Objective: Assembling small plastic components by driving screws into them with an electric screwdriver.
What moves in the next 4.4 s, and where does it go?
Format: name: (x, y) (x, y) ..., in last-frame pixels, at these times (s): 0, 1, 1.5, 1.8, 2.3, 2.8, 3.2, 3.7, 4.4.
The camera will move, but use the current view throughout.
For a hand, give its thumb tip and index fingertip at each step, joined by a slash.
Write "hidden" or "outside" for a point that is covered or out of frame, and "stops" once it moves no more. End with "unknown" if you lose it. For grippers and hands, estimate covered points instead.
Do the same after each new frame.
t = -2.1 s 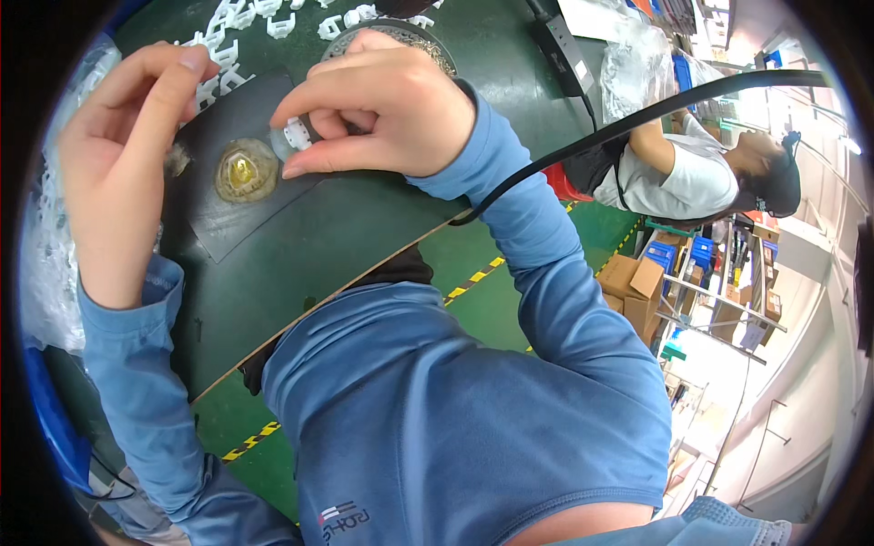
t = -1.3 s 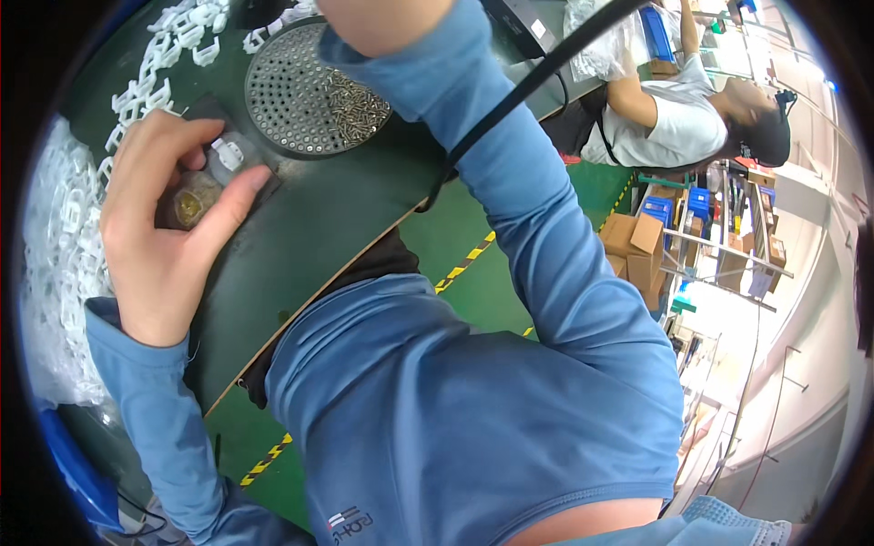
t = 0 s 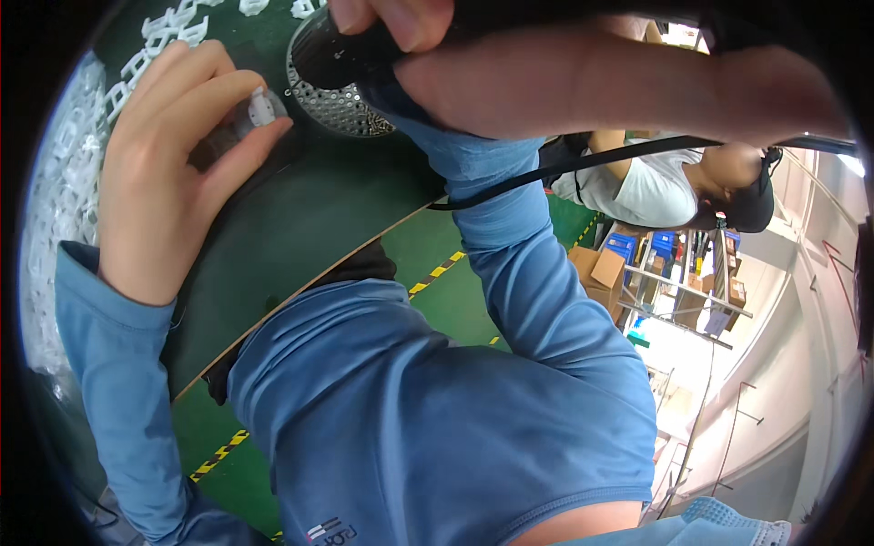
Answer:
black electric screwdriver: (512, 16) (585, 36) (608, 69) (536, 57) (500, 49) (525, 65) (509, 53) (445, 40) (550, 35)
white plastic clip frame: (261, 108) (253, 121) (253, 121) (253, 121) (257, 132) (260, 138) (252, 140) (263, 137) (263, 137)
left hand: (249, 127)/(246, 81) (241, 146)/(240, 93) (240, 138)/(238, 110) (242, 141)/(237, 83) (242, 152)/(226, 119) (240, 162)/(225, 128) (234, 161)/(219, 127) (247, 158)/(236, 118) (253, 153)/(241, 116)

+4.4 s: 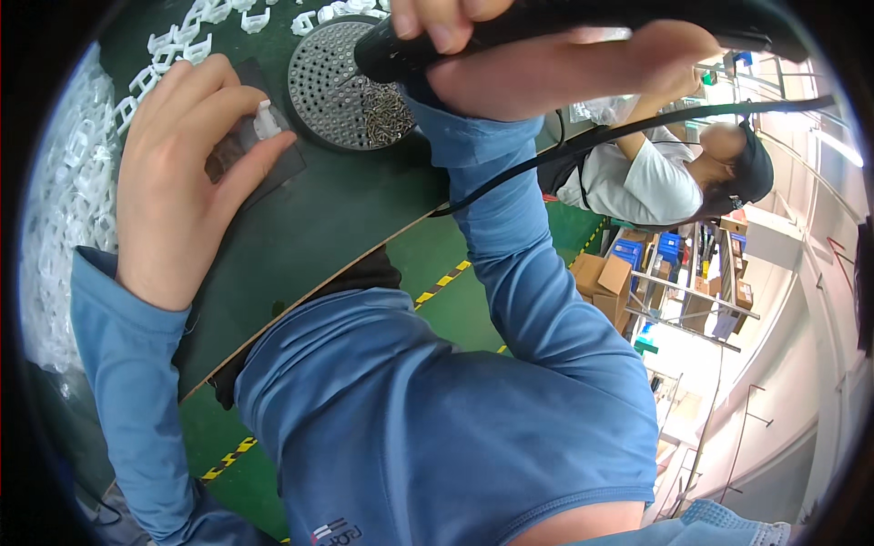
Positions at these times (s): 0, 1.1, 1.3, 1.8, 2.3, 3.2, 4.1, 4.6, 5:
black electric screwdriver: (546, 19) (556, 5) outside outside outside outside outside stops
white plastic clip frame: hidden hidden hidden hidden hidden hidden (181, 35) (234, 125) (268, 111)
left hand: (257, 139)/(246, 101) (275, 140)/(259, 106) (272, 140)/(253, 110) (265, 138)/(261, 98) (274, 140)/(257, 114) unknown

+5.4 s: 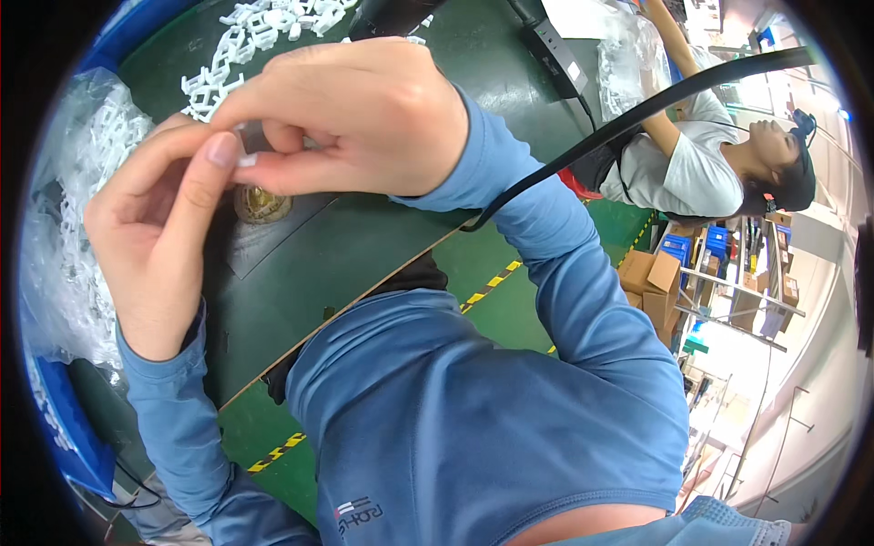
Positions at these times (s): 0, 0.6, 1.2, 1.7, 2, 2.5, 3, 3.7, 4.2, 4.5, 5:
white plastic clip frame: (243, 150) (110, 93) (144, 90) (153, 88) (152, 94) (150, 119) (146, 117) (153, 89) (140, 108) (149, 105) (264, 145)
left hand: (229, 151)/(237, 138) (99, 114)/(129, 85) (130, 110)/(147, 94) (141, 103)/(156, 90) (141, 108)/(155, 96) (140, 128)/(150, 116) (136, 129)/(148, 115) (140, 117)/(148, 96) (134, 133)/(139, 115) (134, 131)/(140, 112) (234, 143)/(246, 137)
right hand: (255, 162)/(219, 133) (210, 82)/(227, 63) (204, 101)/(202, 93) (251, 42)/(260, 2) (270, 26)/outside (280, 18)/(296, 15) (275, 9)/(284, 6) (310, 170)/(308, 147) (312, 177)/(303, 152) (322, 175)/(300, 162) (287, 199)/(260, 122)

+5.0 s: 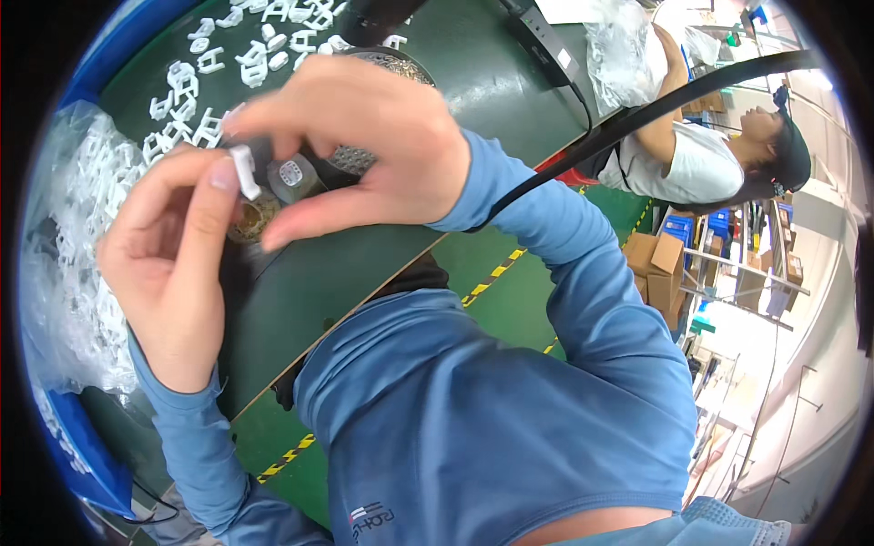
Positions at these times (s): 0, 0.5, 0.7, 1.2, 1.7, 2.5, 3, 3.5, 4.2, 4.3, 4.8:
black electric screwdriver: (380, 16) (380, 16) (380, 16) (338, 24) (381, 56) (401, 68) (491, 49) (450, 52) (461, 52) (419, 69) (414, 84)
white plastic clip frame: (244, 172) (292, 174) (285, 176) (283, 175) (281, 176) (282, 173) (294, 171) (293, 166) stops
left hand: (214, 174)/(226, 165) (176, 168)/(188, 159) (186, 172)/(196, 162) (300, 194)/(285, 149) (292, 190)/(275, 157) (281, 192)/(270, 158) (288, 187)/(264, 165) (285, 180)/(263, 157) (280, 187)/(273, 151) (280, 187)/(275, 149) (281, 183)/(277, 145)
right hand: (275, 223)/(236, 152) (306, 203)/(277, 167) (303, 201)/(271, 160) unknown

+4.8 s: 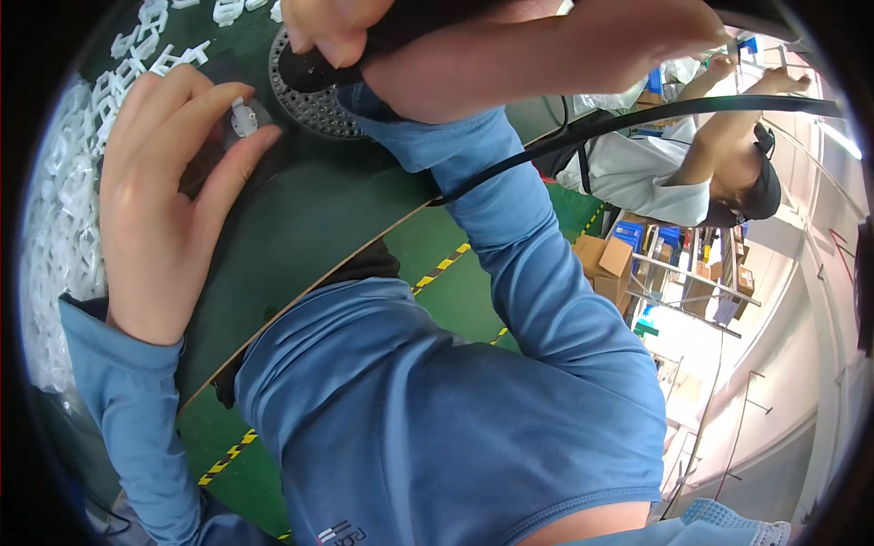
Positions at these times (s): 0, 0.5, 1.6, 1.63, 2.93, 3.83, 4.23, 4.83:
black electric screwdriver: (423, 19) (436, 16) outside outside outside outside stops

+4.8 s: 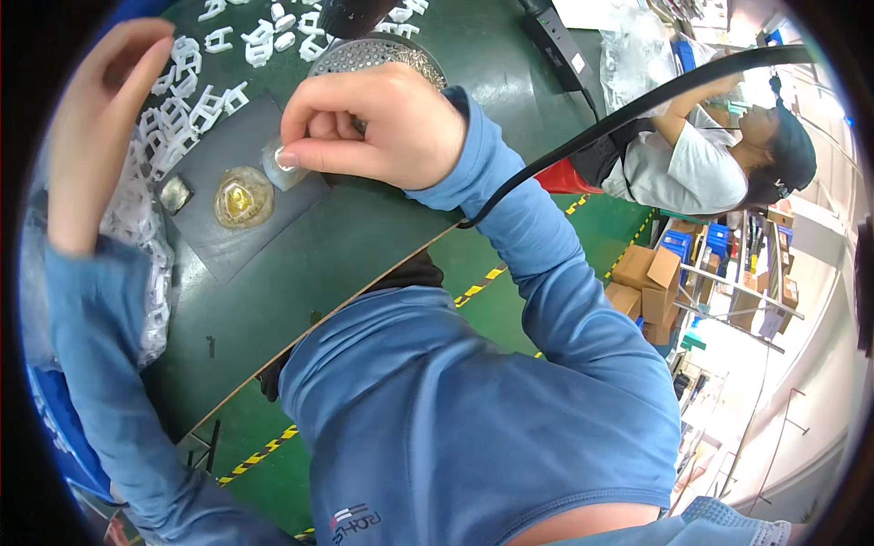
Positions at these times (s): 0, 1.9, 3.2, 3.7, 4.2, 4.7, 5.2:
black electric screwdriver: (355, 14) (355, 14) outside outside outside (480, 0) (385, 28)
white plastic clip frame: hidden (302, 142) (283, 154) (288, 151) (294, 148) stops
left hand: (164, 52)/(167, 39) (229, 118)/(241, 106) (294, 181)/(267, 126) (364, 147)/(341, 127) (362, 142)/(339, 122) (295, 166)/(282, 129) (284, 168)/(271, 132)
right hand: (291, 166)/(302, 143) (301, 178)/(281, 124) unknown

